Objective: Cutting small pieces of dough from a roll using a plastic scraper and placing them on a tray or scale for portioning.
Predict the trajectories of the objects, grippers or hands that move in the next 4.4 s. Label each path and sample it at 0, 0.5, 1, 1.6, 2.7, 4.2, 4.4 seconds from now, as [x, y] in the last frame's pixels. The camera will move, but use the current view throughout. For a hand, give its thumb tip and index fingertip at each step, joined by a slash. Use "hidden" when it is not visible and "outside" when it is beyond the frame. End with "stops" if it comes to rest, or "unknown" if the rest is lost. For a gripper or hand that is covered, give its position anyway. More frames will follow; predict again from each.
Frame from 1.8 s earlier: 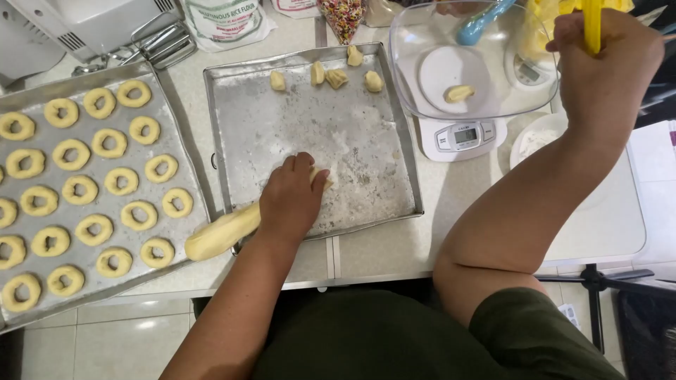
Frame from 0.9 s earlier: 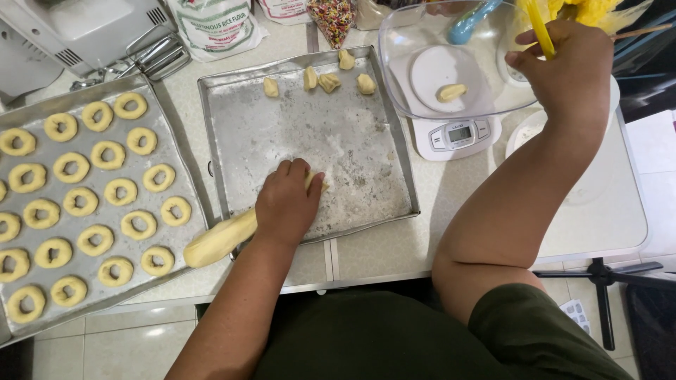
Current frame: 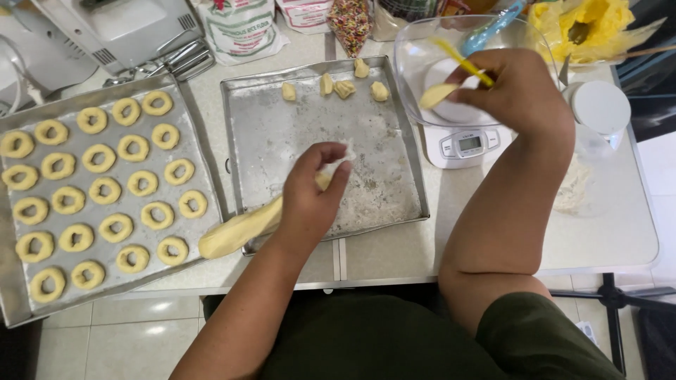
yellow plastic scraper: [465, 63] [360, 91] [309, 134] [299, 138] [364, 121] [578, 35] [575, 35]
small dough piece: [436, 95] [314, 136] [282, 123] [282, 134] [345, 141] [457, 101] [457, 101]
left hand: [347, 164]/[345, 150] [321, 143]/[318, 123] [294, 132]/[285, 104] [293, 143]/[293, 123] [313, 148]/[316, 122] [339, 177]/[329, 163] [339, 177]/[329, 163]
right hand: [451, 98]/[450, 82] [364, 115]/[352, 76] [324, 148]/[301, 101] [319, 150]/[294, 108] [352, 138]/[358, 121] [563, 26]/[554, 40] [561, 26]/[554, 44]

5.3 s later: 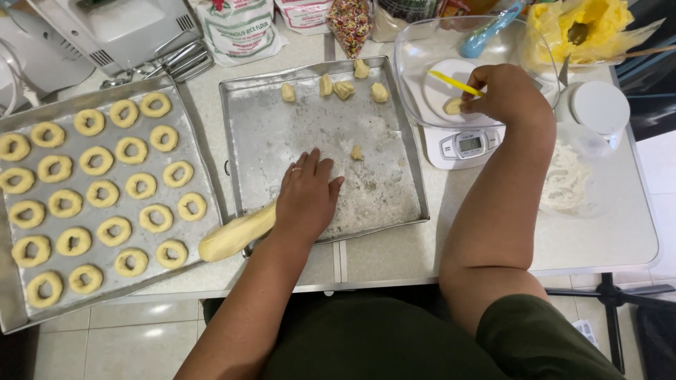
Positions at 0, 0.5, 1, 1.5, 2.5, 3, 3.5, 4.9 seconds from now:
yellow plastic scraper: [457, 83] [350, 88] [323, 150] [329, 185] [306, 173] [329, 194] [355, 166] [440, 134]
long dough roll: [262, 220] [251, 225] [248, 229] [251, 228] [250, 227] [247, 228] [244, 230] [264, 221]
small dough piece: [454, 106] [355, 106] [311, 78] stops
small dough piece: hidden hidden hidden hidden hidden hidden [335, 170] [375, 174]
left hand: [338, 179]/[330, 164] [300, 164]/[302, 148] [318, 193]/[309, 186] [319, 200]/[312, 186] [314, 201]/[309, 191] [316, 197]/[304, 187] [310, 196]/[302, 176] [367, 182]/[361, 174]
right hand: [465, 112]/[469, 102] [365, 105]/[360, 93] [346, 176]/[347, 171] [354, 210]/[354, 205] [325, 201]/[322, 195] [356, 221]/[351, 215] [373, 194]/[373, 180] [392, 171]/[394, 158]

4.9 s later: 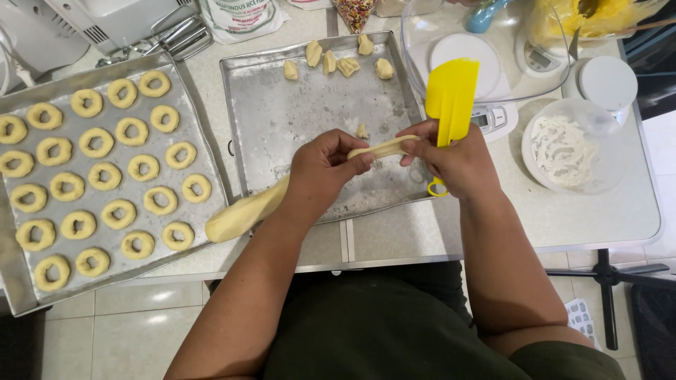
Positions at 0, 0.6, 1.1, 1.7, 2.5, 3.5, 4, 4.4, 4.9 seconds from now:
yellow plastic scraper: [450, 106] [374, 128] [407, 123] [377, 154] [395, 164] [475, 39] [555, 4] [567, 6] [548, 12]
small dough piece: [382, 149] [371, 158] [378, 154] [384, 150] [389, 150] [448, 72] [461, 67] stops
small dough piece: hidden hidden hidden hidden [359, 144] [339, 139] stops
left hand: [375, 157]/[369, 150] [360, 174]/[352, 172] [356, 163]/[358, 152] [364, 169]/[362, 160] [365, 149]/[358, 147] [341, 142]/[342, 132] [339, 138]/[341, 129] [333, 136]/[339, 127] [330, 135]/[338, 127]
right hand: [400, 146]/[402, 132] [391, 150]/[386, 134] [423, 149]/[420, 137] [402, 179]/[398, 172] [422, 187]/[415, 181] [460, 69]/[466, 68] [534, 3]/[531, 14] [546, 17]/[538, 30] [530, 18]/[525, 37]

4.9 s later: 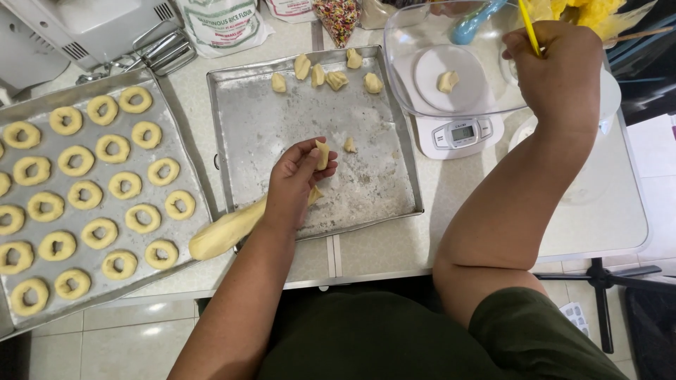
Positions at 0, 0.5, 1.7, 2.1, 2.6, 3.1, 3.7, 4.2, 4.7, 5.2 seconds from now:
yellow plastic scraper: [529, 28] [402, 60] [482, 22] [465, 37] [554, 20] [520, 23] [439, 59] [360, 124] [317, 146] [327, 167]
tiny dough scrap: [349, 146] [349, 146] [468, 62] [448, 79] [448, 79] [448, 79] hidden hidden hidden hidden
small dough piece: [447, 81] [447, 81] [447, 81] [447, 81] [447, 81] [447, 81] [443, 86] [354, 146] hidden hidden
small dough piece: [321, 154] [321, 153] [314, 150] [316, 150] [315, 152] [317, 152] [317, 152] [313, 155] [308, 164] hidden
left hand: [315, 151]/[324, 142] [321, 155]/[324, 142] [313, 152]/[318, 139] [314, 152]/[318, 139] [314, 152]/[318, 140] [315, 152]/[320, 140] [314, 152]/[320, 141] [314, 152]/[317, 143] [326, 160]/[322, 152] [317, 155]/[319, 154]
right hand: [512, 35]/[508, 52] [404, 88]/[386, 39] [473, 66]/[473, 58] [464, 57]/[462, 59] [535, 15]/[529, 30] [509, 29]/[502, 41] [441, 89]/[454, 70] [355, 155]/[346, 139] [339, 156]/[326, 147] [341, 170]/[334, 160]

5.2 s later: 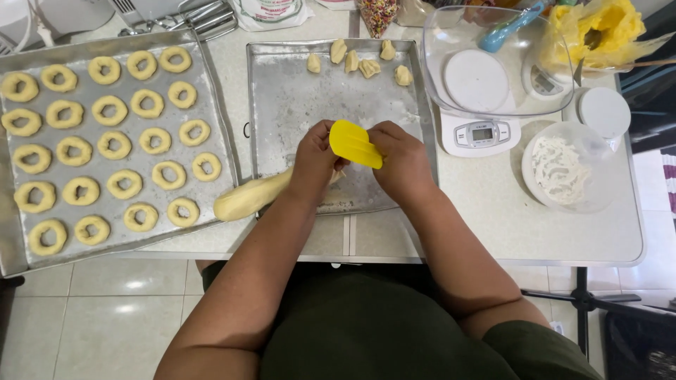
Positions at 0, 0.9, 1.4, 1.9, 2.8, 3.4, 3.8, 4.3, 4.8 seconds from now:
yellow plastic scraper: [356, 146] [391, 60] [380, 44] [391, 122] [375, 166] [386, 157] [395, 147] [376, 132] [360, 137]
long dough roll: [272, 186] [272, 186] [272, 186] [272, 186] [266, 148] [311, 111] [320, 158] [316, 161] [310, 164]
small dough piece: hidden [383, 89] [381, 73] [386, 69] stops
small dough piece: hidden hidden [336, 146] [376, 139] [398, 141] stops
left hand: [350, 132]/[350, 132] [343, 127]/[355, 117] [309, 118]/[333, 104] [339, 128]/[334, 105] [254, 126]/[256, 118] [318, 105]/[302, 86] [367, 151]/[346, 136] [353, 150]/[348, 140] [351, 151]/[347, 143]
right hand: [368, 150]/[364, 139] [387, 76]/[394, 87] [378, 63]/[379, 63] [392, 139]/[393, 123] [392, 186]/[386, 164] [397, 178]/[391, 158] [392, 157]/[395, 147] [389, 145]/[390, 143] [374, 159]/[375, 154]

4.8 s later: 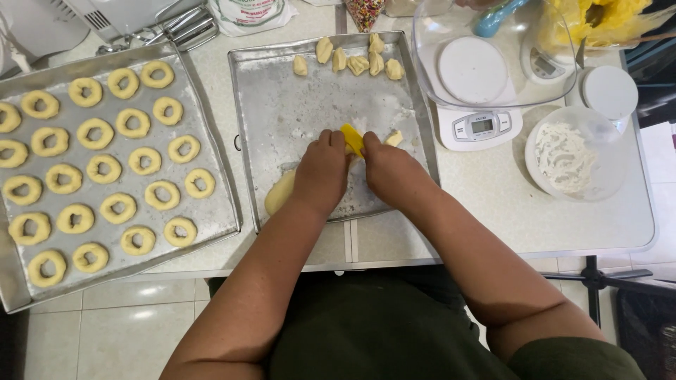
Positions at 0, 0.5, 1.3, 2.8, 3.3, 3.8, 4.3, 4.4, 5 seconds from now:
yellow plastic scraper: [354, 140] [332, 125] [383, 176] [414, 133] [447, 115] [442, 111] [398, 105] [386, 110] [360, 116]
long dough roll: [304, 173] [298, 170] [318, 170] [310, 165] stops
thick dough piece: hidden hidden [383, 153] [377, 151] [385, 153] [384, 147] [361, 154] [357, 156] [352, 157]
left hand: [346, 155]/[341, 147] [336, 158]/[340, 146] [342, 142]/[328, 137] [377, 148]/[372, 137] [371, 147]/[372, 140] [364, 149]/[364, 141] [338, 165]/[340, 160] [331, 167]/[335, 160] [327, 185]/[330, 181]
right hand: [370, 162]/[371, 156] [352, 152]/[348, 146] [408, 184]/[398, 176] [384, 168]/[402, 121] [406, 148]/[407, 136] [408, 145]/[409, 133] [384, 143]/[386, 134] [381, 145]/[380, 137] [373, 140]/[371, 126]

